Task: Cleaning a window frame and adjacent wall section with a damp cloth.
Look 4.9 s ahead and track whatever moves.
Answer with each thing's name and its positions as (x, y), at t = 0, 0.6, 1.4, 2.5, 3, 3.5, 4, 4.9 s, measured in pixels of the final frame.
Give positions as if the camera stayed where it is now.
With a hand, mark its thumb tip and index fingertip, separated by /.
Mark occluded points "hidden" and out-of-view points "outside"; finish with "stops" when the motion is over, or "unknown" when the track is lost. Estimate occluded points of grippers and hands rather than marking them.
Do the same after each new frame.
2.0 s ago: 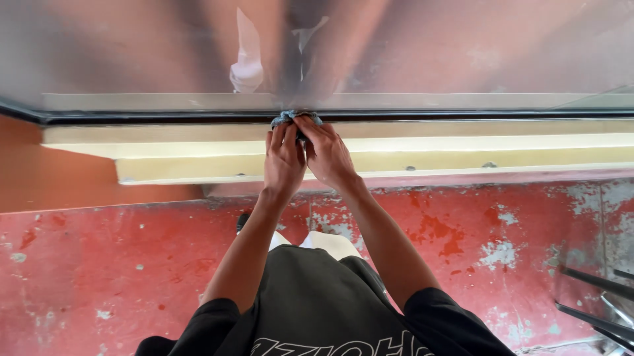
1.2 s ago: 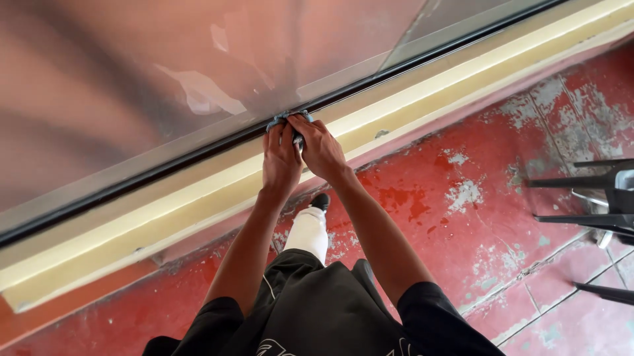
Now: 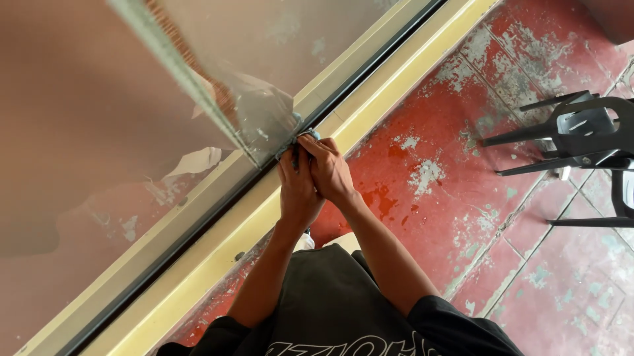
blue-grey cloth: (297, 143) (344, 101) (414, 38) outside outside outside outside outside
left hand: (328, 175)/(302, 140) (367, 140)/(348, 98) (431, 66)/(421, 32) outside outside outside outside outside
right hand: (303, 154)/(299, 135) (349, 108)/(346, 93) (426, 50)/(416, 31) outside outside outside outside outside

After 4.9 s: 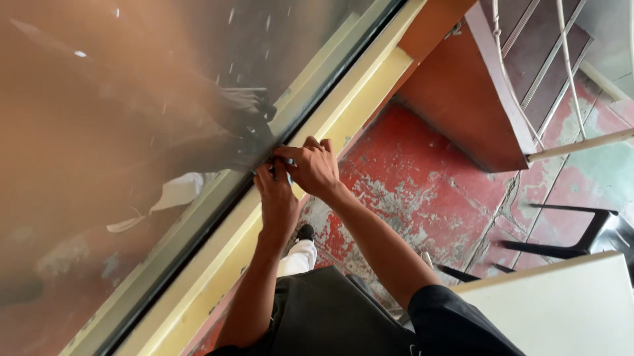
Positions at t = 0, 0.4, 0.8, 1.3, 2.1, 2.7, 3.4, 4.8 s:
blue-grey cloth: (281, 162) (325, 102) (368, 53) (395, 12) outside outside (355, 73) (247, 210)
left hand: (286, 184)/(278, 155) (339, 129)/(328, 95) (384, 86)/(371, 50) (418, 40)/(408, 5) (435, 28)/outside (420, 40)/(408, 6) (367, 109)/(353, 75) (285, 222)/(246, 215)
right hand: (280, 161)/(276, 151) (327, 105)/(324, 94) (371, 54)/(368, 46) (408, 15)/outside (427, 8)/outside (421, 8)/outside (359, 78)/(355, 65) (269, 214)/(253, 199)

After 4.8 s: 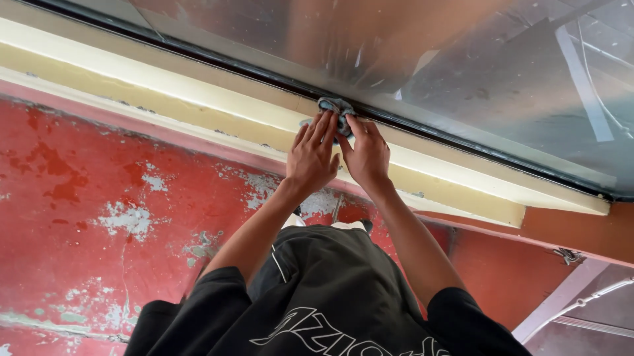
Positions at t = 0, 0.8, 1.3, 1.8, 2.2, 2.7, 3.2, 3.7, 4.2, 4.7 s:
blue-grey cloth: (337, 113) (464, 186) (451, 203) (491, 213) (501, 207) (499, 205) (488, 205) (437, 185) (403, 175) (447, 193)
left hand: (336, 154)/(333, 113) (458, 218)/(476, 195) (434, 222)/(452, 203) (482, 222)/(501, 201) (472, 238)/(488, 217) (476, 231)/(492, 213) (460, 231)/(470, 205) (422, 212)/(423, 188) (389, 207)/(381, 181) (424, 219)/(417, 198)
right hand: (339, 136)/(349, 115) (464, 198)/(478, 187) (448, 207)/(445, 206) (506, 216)/(500, 217) (493, 225)/(498, 214) (487, 214)/(510, 205) (479, 209)/(501, 201) (420, 203)/(431, 183) (394, 198)/(397, 173) (450, 206)/(461, 188)

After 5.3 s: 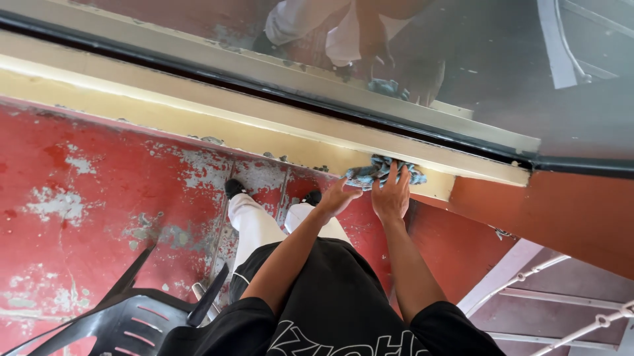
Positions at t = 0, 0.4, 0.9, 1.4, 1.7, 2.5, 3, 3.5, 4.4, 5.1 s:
blue-grey cloth: (382, 172) (366, 164) (313, 154) (319, 160) (306, 161) (274, 142) (221, 129) (196, 120) (126, 103) (9, 84)
left hand: (361, 192)/(345, 176) (335, 208)/(333, 175) (320, 188)/(304, 168) (319, 169)/(305, 162) (293, 177)/(279, 159) (269, 187)/(269, 154) (205, 162)/(203, 129) (172, 145)/(170, 116) (96, 141)/(100, 100) outside
right hand: (377, 180)/(396, 161) (353, 175)/(368, 157) (318, 165)/(317, 144) (330, 163)/(338, 146) (313, 176)/(328, 149) (274, 158)/(283, 138) (214, 144)/(232, 123) (196, 148)/(207, 116) (124, 129)/(146, 105) (12, 116)/(30, 78)

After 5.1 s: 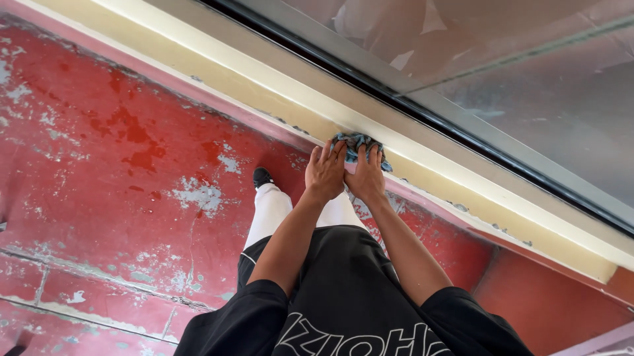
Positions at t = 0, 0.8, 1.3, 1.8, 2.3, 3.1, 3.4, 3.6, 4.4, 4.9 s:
blue-grey cloth: (358, 148) (305, 123) (277, 109) (261, 98) (303, 112) (372, 149) (372, 147) (358, 139) (225, 77) (151, 41)
left hand: (341, 178)/(342, 145) (293, 156)/(288, 123) (269, 147)/(259, 107) (254, 137)/(243, 97) (308, 149)/(298, 111) (374, 175)/(369, 145) (371, 169)/(368, 144) (360, 166)/(356, 140) (224, 103)/(221, 77) (160, 86)/(140, 37)
right hand: (344, 171)/(364, 143) (293, 153)/(311, 120) (270, 146)/(281, 109) (256, 138)/(262, 100) (305, 155)/(310, 118) (375, 185)/(388, 153) (370, 179)/(381, 150) (356, 177)/(360, 142) (220, 123)/(224, 78) (159, 91)/(159, 45)

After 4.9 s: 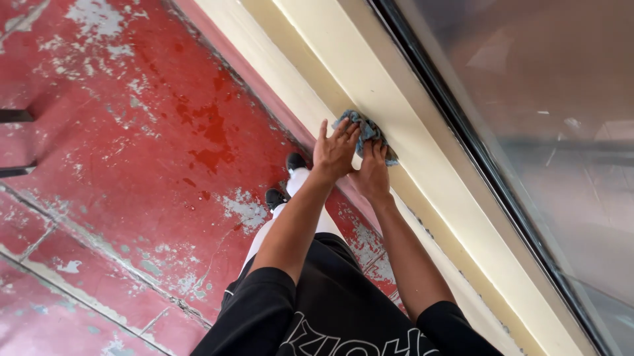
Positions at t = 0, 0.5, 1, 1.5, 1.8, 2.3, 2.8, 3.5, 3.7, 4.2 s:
blue-grey cloth: (365, 133) (312, 62) outside outside outside outside outside outside outside outside
left hand: (353, 169)/(357, 126) (303, 112)/(301, 60) (251, 48)/outside outside outside outside outside outside outside outside
right hand: (346, 169)/(368, 137) (297, 115)/(315, 71) (247, 57)/(258, 6) (209, 14)/outside outside outside outside outside outside outside

